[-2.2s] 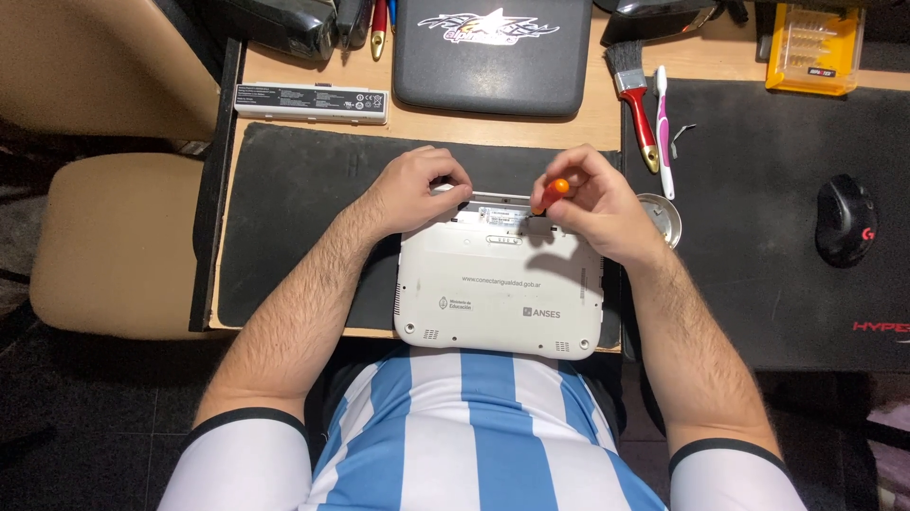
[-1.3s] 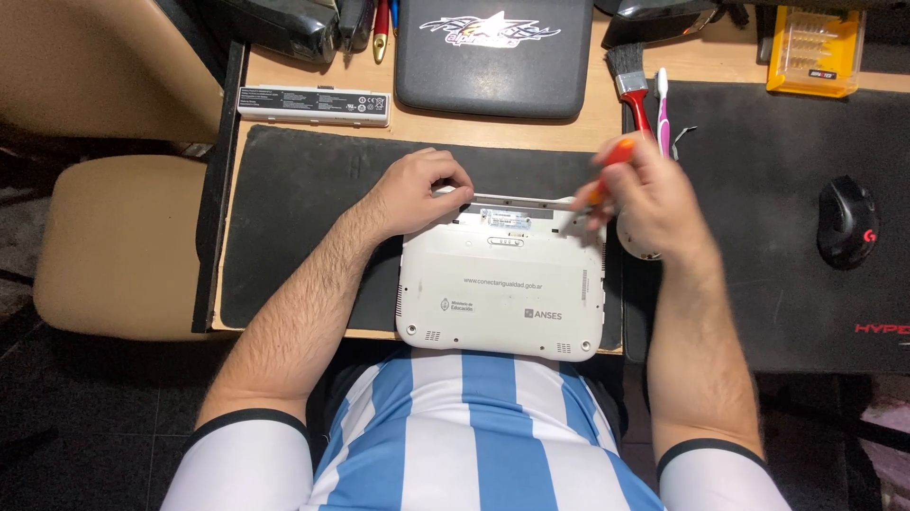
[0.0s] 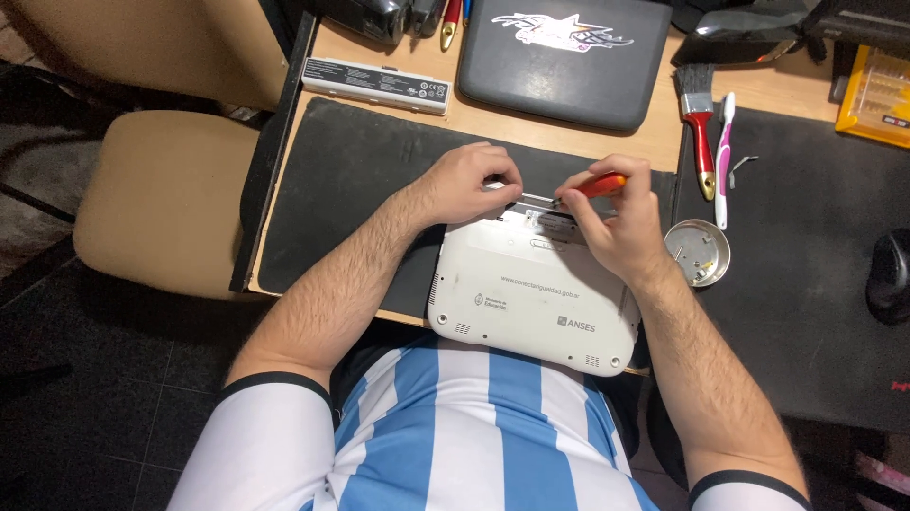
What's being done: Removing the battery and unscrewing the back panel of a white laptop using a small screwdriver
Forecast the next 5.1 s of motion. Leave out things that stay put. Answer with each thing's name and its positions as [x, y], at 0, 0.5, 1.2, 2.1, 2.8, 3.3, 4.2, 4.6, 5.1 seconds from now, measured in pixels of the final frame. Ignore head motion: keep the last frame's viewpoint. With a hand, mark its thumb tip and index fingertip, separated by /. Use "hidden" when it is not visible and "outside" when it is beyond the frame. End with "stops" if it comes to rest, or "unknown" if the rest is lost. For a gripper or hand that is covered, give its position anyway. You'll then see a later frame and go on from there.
red and orange screwdriver: [594, 189] [548, 181] [542, 189] [551, 189] [547, 199] [545, 200] [546, 198] [549, 194] [567, 193]
left hand: [521, 190]/[516, 189] [507, 179]/[513, 190] stops
right hand: [568, 189]/[595, 168] [536, 185]/[549, 168] [526, 193]/[541, 182] [571, 187]/[549, 165] [547, 211]/[544, 191] [544, 209]/[539, 193] [563, 196]/[554, 178] [546, 212]/[555, 177] [575, 190]/[569, 184]

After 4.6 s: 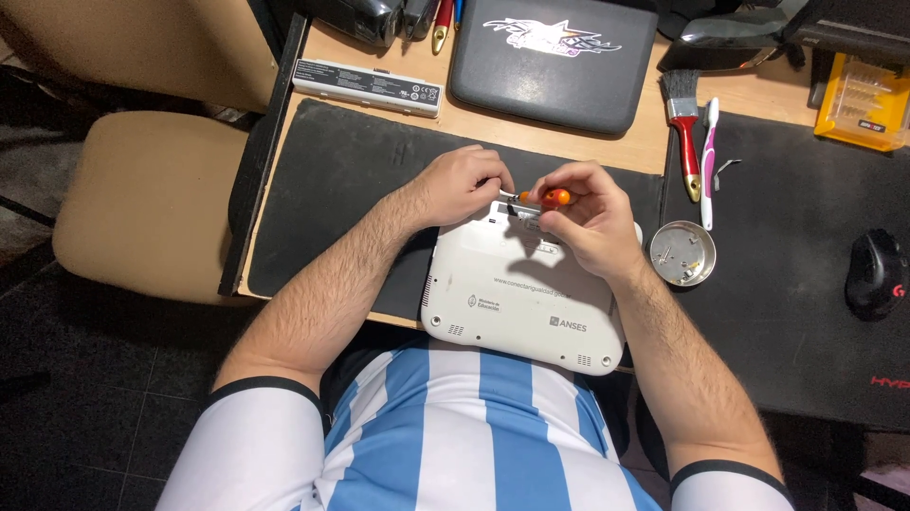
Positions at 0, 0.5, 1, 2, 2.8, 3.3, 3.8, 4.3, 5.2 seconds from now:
red and orange screwdriver: [542, 197] [559, 197] [732, 195] [725, 192] [505, 170] [498, 176] [491, 187] stops
left hand: [500, 182]/[505, 191] [500, 183]/[505, 192] [491, 181]/[506, 193] [494, 180]/[503, 192] [474, 193]/[483, 191] [476, 188]/[479, 190] stops
right hand: [538, 215]/[547, 181] [567, 194]/[561, 187] [692, 217]/[740, 164] [693, 201]/[696, 207] [496, 188]/[505, 143] [486, 193]/[499, 158] [493, 174]/[479, 160] [506, 179]/[496, 175] [514, 173]/[492, 161]

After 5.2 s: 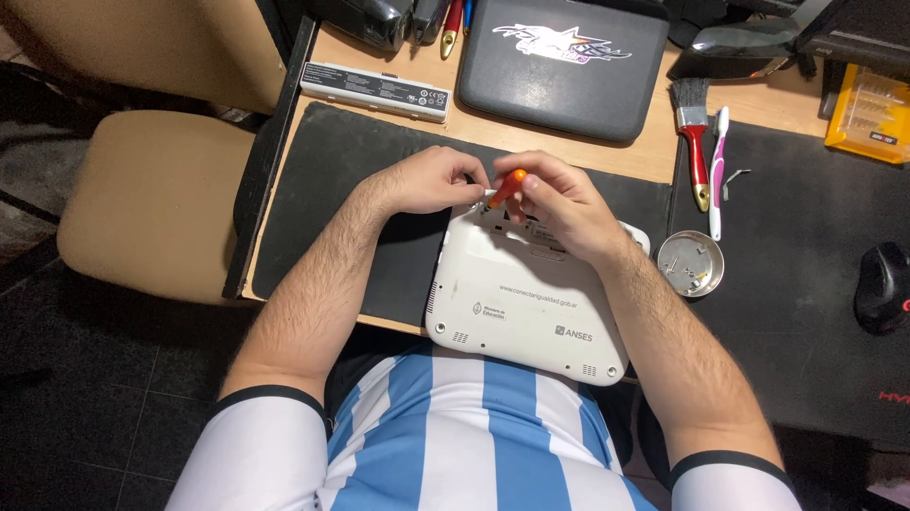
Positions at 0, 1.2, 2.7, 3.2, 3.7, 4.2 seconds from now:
right hand: [522, 179]/[500, 167] [518, 181]/[507, 169] [494, 212]/[490, 173] [509, 192]/[492, 172] [488, 217]/[498, 194] [511, 184]/[482, 167]

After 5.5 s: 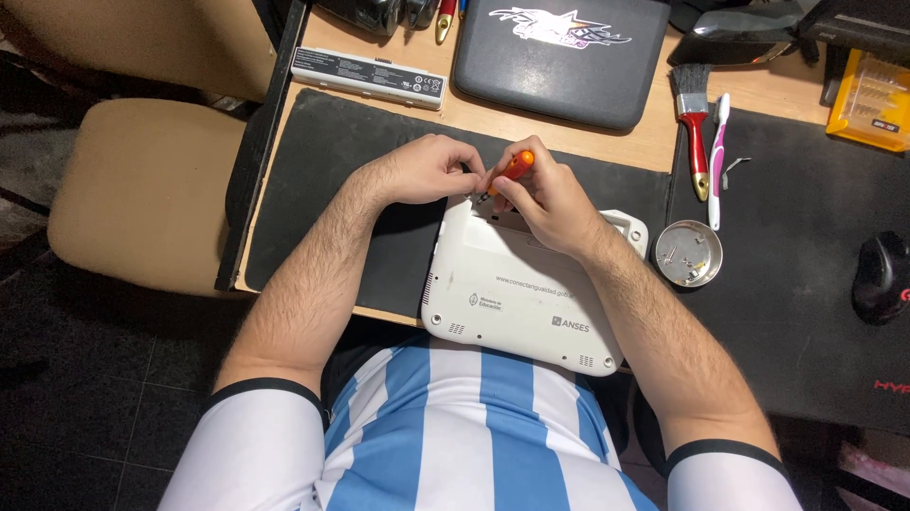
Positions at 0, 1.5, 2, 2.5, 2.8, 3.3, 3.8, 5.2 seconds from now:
red and orange screwdriver: [508, 173] [515, 168] [676, 197] [768, 232] [788, 241] [710, 335] [689, 312] [658, 344]
white laptop: [530, 284] [530, 284] [530, 284] [530, 284] [530, 284] [538, 277] [543, 255] [537, 245]
left hand: [477, 182]/[482, 187] [480, 182]/[482, 187] [479, 180]/[475, 182] [486, 170]/[472, 178] [497, 198]/[481, 188] [492, 352]/[485, 245] [509, 330]/[504, 247] [505, 317]/[500, 237]
right hand: [497, 181]/[500, 169] [506, 171]/[512, 161] [638, 219]/[655, 192] [739, 222]/[753, 230] [769, 229]/[763, 232] [712, 332]/[672, 321] [661, 301]/[661, 274] [665, 351]/[637, 333]

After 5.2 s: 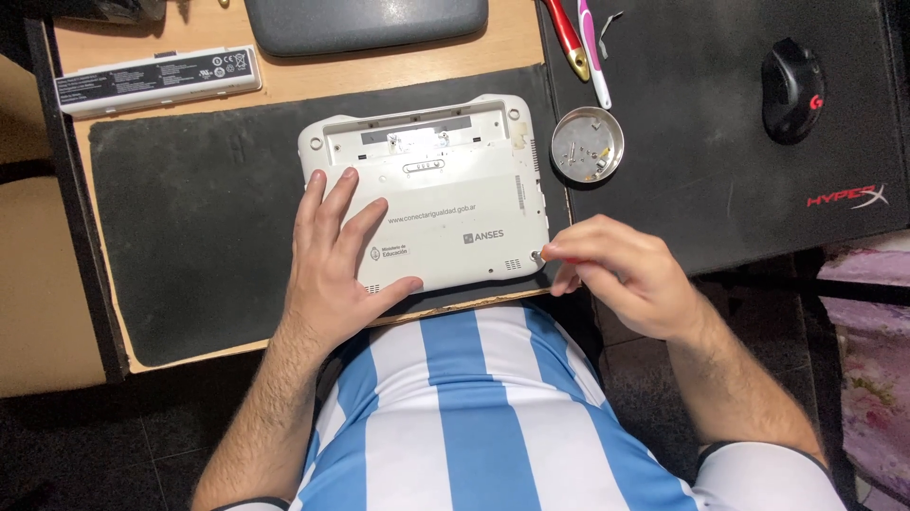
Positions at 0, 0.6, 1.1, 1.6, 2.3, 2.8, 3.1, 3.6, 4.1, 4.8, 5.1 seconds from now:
right hand: [581, 261]/[548, 254] [574, 270]/[575, 247] [591, 239]/[552, 216] [574, 271]/[575, 240] [574, 271]/[578, 249] [580, 267]/[580, 248] [581, 269]/[579, 250] [586, 266]/[580, 248] [591, 258]/[577, 245] [560, 268]/[560, 240] [544, 261]/[549, 218]

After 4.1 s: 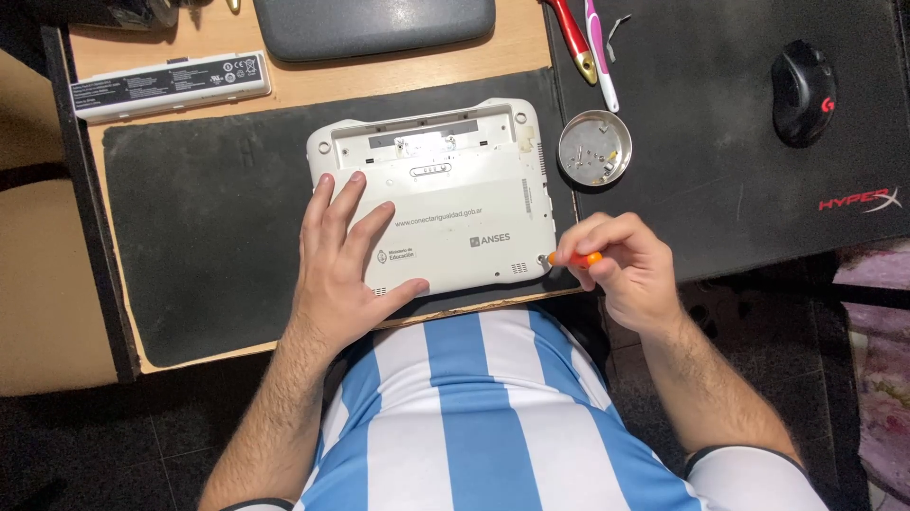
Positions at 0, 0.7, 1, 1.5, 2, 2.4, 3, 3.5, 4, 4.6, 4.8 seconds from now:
right hand: [599, 262]/[584, 249] [567, 271]/[568, 244] [552, 264]/[557, 222] [560, 259]/[563, 220] [559, 261]/[560, 226] [560, 259]/[559, 226] [560, 259]/[561, 226] [558, 260]/[557, 228] [569, 271]/[583, 242] [584, 279]/[577, 233] [588, 251]/[557, 232]

